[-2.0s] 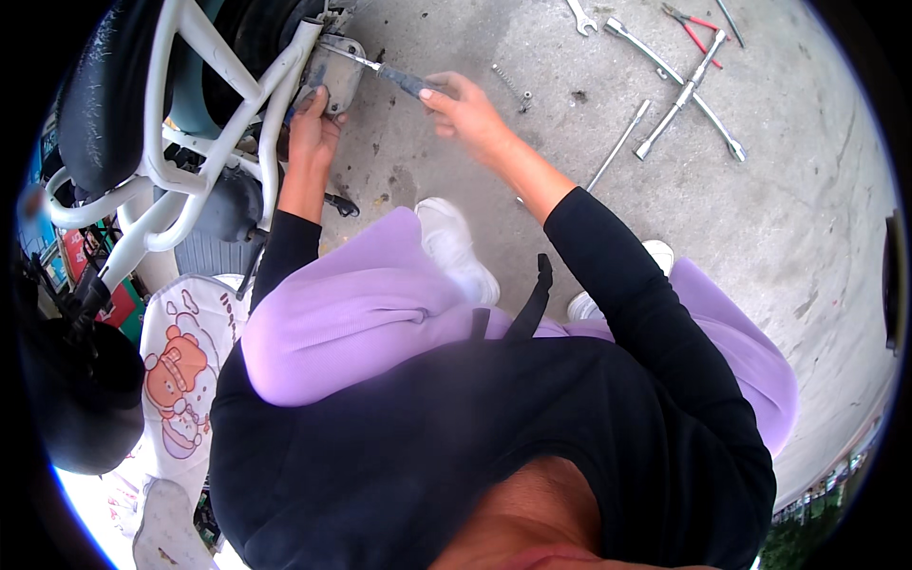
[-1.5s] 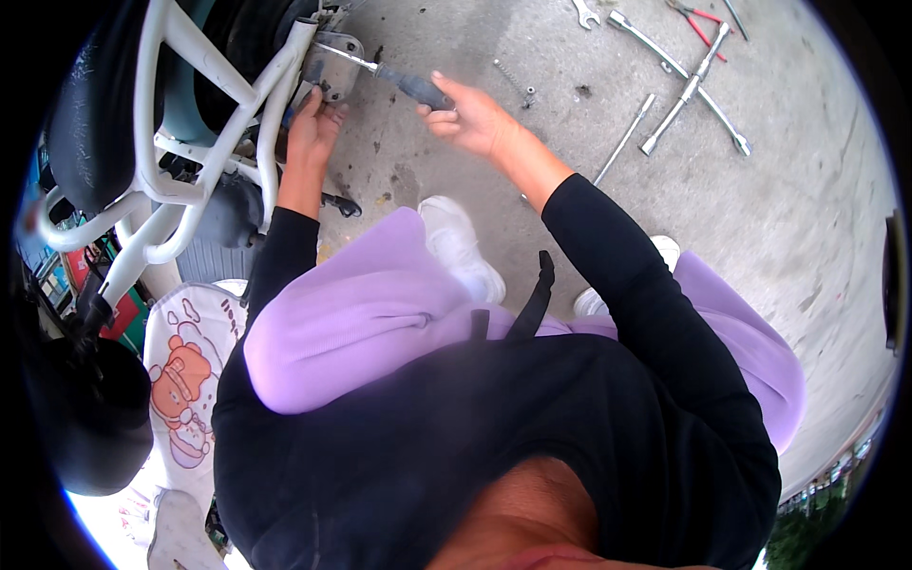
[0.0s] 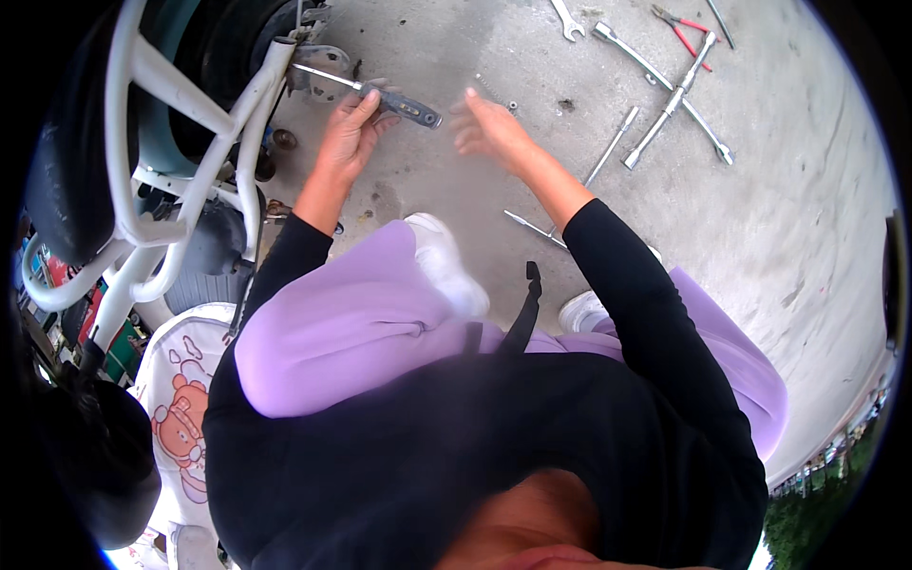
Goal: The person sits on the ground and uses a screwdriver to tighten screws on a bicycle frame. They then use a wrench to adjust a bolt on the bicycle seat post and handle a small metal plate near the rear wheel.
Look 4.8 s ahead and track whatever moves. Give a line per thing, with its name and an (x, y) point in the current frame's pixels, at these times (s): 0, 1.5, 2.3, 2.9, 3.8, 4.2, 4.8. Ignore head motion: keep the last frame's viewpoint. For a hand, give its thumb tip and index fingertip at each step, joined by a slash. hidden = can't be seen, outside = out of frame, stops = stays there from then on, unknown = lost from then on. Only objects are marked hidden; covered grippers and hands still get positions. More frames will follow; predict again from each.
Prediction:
thin metal coil spring: (486, 87) hidden hidden hidden outside outside (401, 1)
left hand: (374, 92)/(386, 85) (402, 206)/(386, 184) (518, 115)/(510, 107) (508, 110)/(501, 103) (497, 52)/(504, 55) (241, 146)/(265, 157) (302, 74)/(312, 59)
right hand: (469, 91)/(451, 115) (463, 95)/(466, 95) (646, 95)/(643, 93) (474, 13)/(460, 13) outside outside/(402, 11) (380, 2)/(380, 17)

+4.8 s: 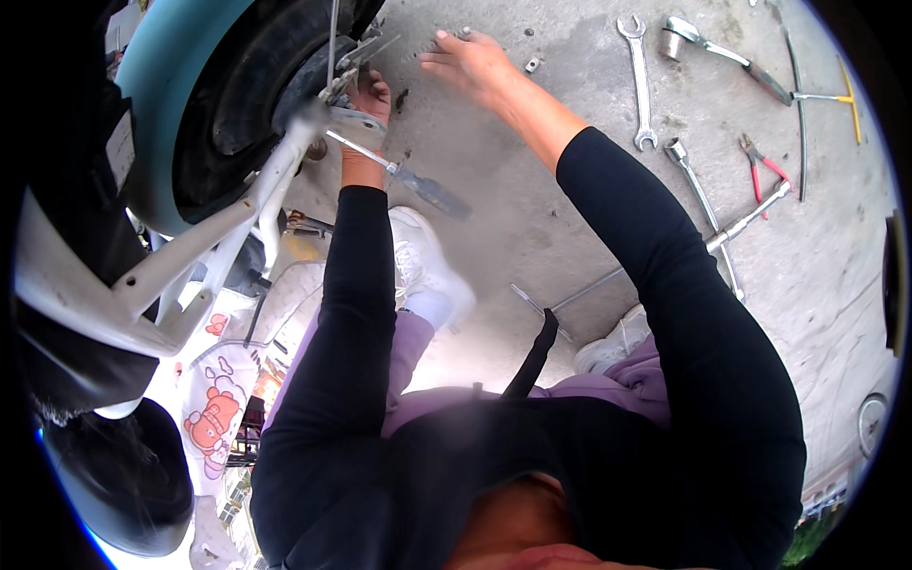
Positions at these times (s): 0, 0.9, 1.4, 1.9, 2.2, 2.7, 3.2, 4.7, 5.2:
thin metal coil spring: (465, 33) (473, 34) (421, 43) (379, 58) (381, 62) hidden hidden hidden hidden
small metal barrel pin: (532, 64) (532, 64) (532, 64) (532, 64) (486, 55) (401, 47) (370, 42) (366, 32) (362, 34)
left hand: (338, 87)/(352, 69) (349, 77)/(348, 64) (348, 78)/(355, 62) (356, 69)/(380, 55) (357, 61)/(386, 50) (383, 61)/(388, 53) (381, 60)/(380, 50) (344, 60)/(363, 45) (347, 64)/(356, 49)
right hand: (439, 29)/(437, 39) (454, 31)/(457, 35) (399, 47)/(401, 49) (370, 59)/(372, 70) (503, 56)/(497, 50) (412, 50)/(411, 42) (376, 45)/(387, 38) (383, 35)/(371, 21) (380, 42)/(366, 26)

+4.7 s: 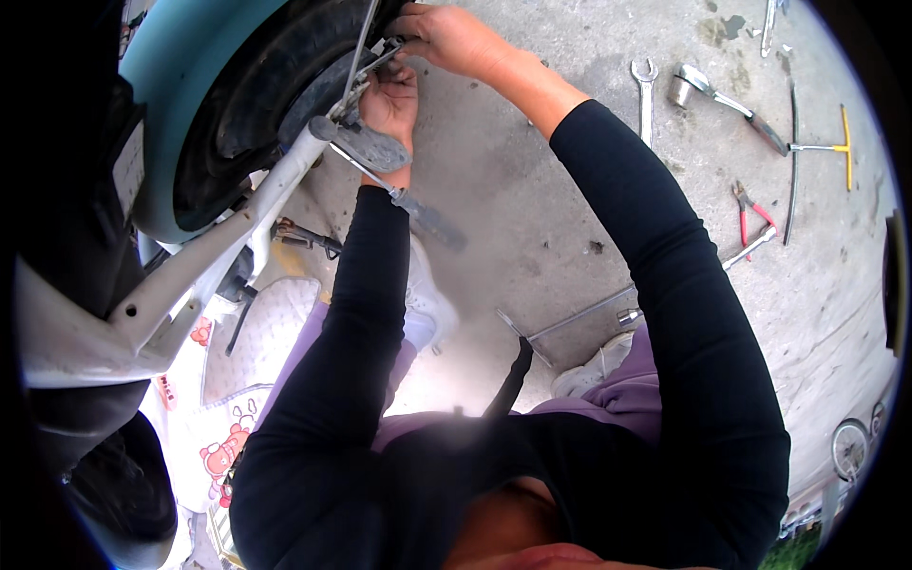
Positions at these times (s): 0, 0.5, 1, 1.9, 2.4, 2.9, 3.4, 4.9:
small metal nut: (532, 120) (532, 120) (532, 120) (532, 120) (532, 120) (459, 57) (405, 38) hidden
left hand: (357, 67)/(379, 54) (361, 73)/(372, 58) (366, 66)/(383, 38) (381, 71)/(384, 44) (368, 71)/(376, 51) (369, 69)/(382, 60) (362, 70)/(383, 59) (372, 73)/(380, 59)
right hand: (404, 49)/(394, 32) (400, 56)/(387, 36) (391, 62)/(382, 40) (394, 37)/(402, 41) (483, 64)/(488, 52) (463, 58)/(461, 53) (408, 41)/(396, 32) (385, 32)/(412, 37)

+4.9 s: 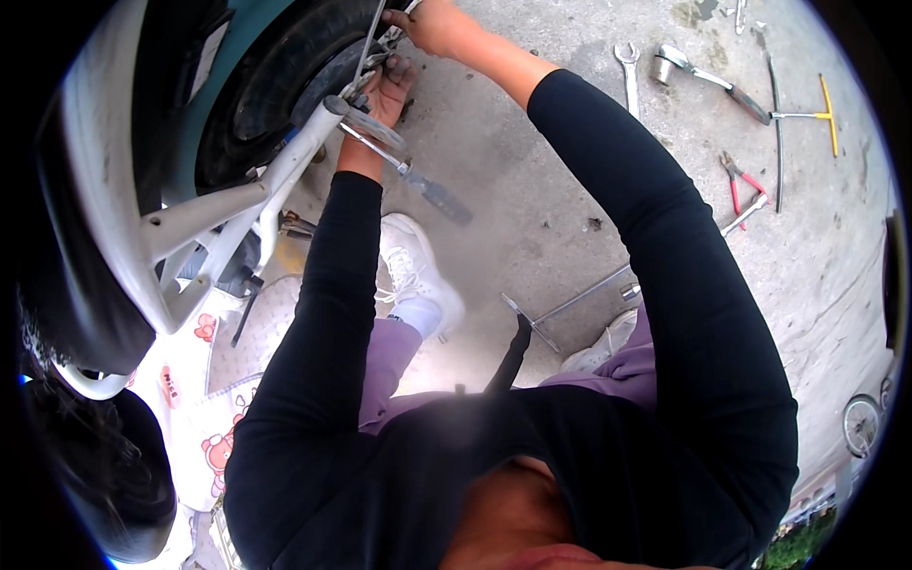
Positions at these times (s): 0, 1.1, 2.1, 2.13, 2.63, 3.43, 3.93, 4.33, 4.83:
right hand: (387, 28)/(412, 34) (417, 31)/(413, 27) (397, 23)/(404, 10) (397, 24)/(403, 10) (404, 27)/(418, 32) (409, 31)/(412, 19) (446, 32)/(431, 33) (433, 27)/(416, 29) (435, 29)/(420, 30)

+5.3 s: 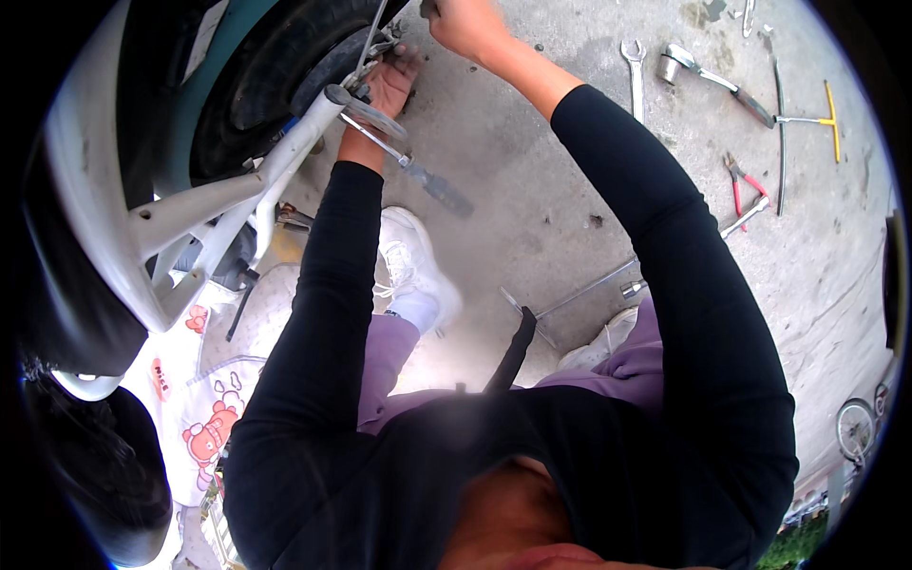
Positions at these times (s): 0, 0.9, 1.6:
right hand: (443, 13)/(431, 12) (399, 25)/(415, 29) (434, 15)/(414, 11)

